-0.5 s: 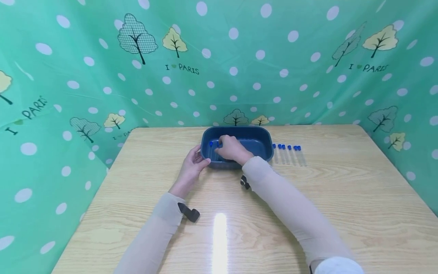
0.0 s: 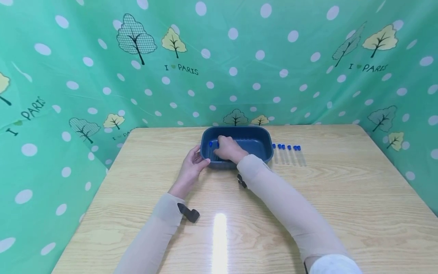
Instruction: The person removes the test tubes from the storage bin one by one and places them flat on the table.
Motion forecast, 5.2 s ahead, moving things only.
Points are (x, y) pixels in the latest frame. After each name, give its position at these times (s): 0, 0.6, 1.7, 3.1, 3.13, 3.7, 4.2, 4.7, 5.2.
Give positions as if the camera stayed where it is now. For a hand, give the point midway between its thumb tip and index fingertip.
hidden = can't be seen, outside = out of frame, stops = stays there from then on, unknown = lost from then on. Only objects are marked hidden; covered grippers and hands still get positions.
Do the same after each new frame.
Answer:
clear test tube with blue cap: (217, 150) (216, 150) (215, 150) (222, 143) (223, 144) (233, 143) (245, 144) (252, 145) (258, 144)
right hand: (213, 146) (214, 145) (214, 146) (217, 139) (217, 139) (228, 139) (239, 141) (246, 142) (253, 142)

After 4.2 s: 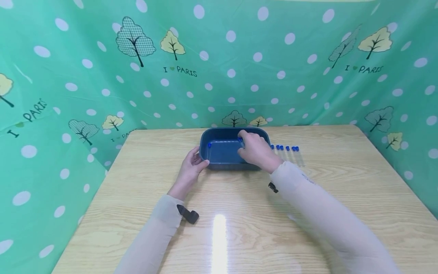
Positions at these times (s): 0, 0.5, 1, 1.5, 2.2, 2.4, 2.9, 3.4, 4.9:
clear test tube with blue cap: (243, 145) (250, 145) (256, 145) (263, 145) (273, 145) (277, 144) (288, 144) (294, 145) (306, 154)
right hand: (237, 142) (244, 143) (251, 143) (259, 144) (271, 143) (274, 143) (284, 142) (291, 143) (305, 149)

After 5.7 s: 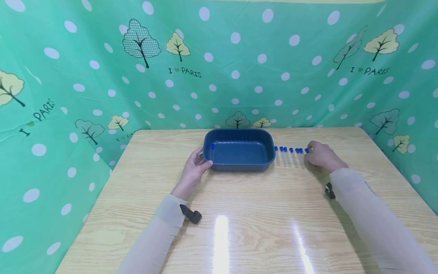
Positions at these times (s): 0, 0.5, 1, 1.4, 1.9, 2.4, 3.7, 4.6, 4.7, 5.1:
right hand: (309, 152) (307, 151) (307, 150) (305, 148) (294, 142) (278, 143) (239, 145) (218, 146) (217, 146) (210, 145)

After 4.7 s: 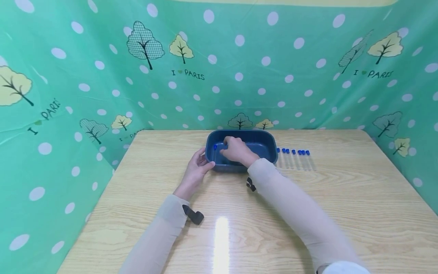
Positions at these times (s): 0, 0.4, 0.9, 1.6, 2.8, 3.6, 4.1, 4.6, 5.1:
clear test tube with blue cap: (214, 155) (214, 155) hidden hidden hidden (225, 147) (234, 146) (243, 147) (252, 146)
right hand: (219, 147) (213, 147) (210, 149) (210, 152) (211, 147) (219, 144) (229, 144) (237, 144) (248, 144)

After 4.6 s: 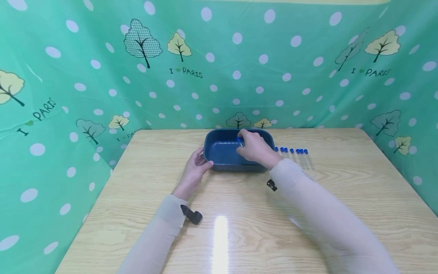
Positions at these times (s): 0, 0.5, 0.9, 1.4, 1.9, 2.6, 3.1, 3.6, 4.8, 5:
clear test tube with blue cap: (242, 145) (251, 145) (261, 146) (274, 146) (285, 148) (298, 151) (303, 152) (311, 153) (315, 157) (315, 158)
right hand: (236, 142) (247, 143) (257, 145) (270, 146) (282, 148) (294, 150) (300, 150) (309, 151) (313, 154) (314, 154)

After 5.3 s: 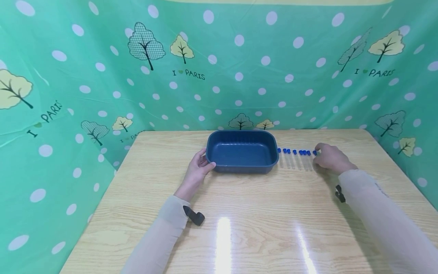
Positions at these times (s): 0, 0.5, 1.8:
right hand: (317, 155) (318, 155) (306, 151)

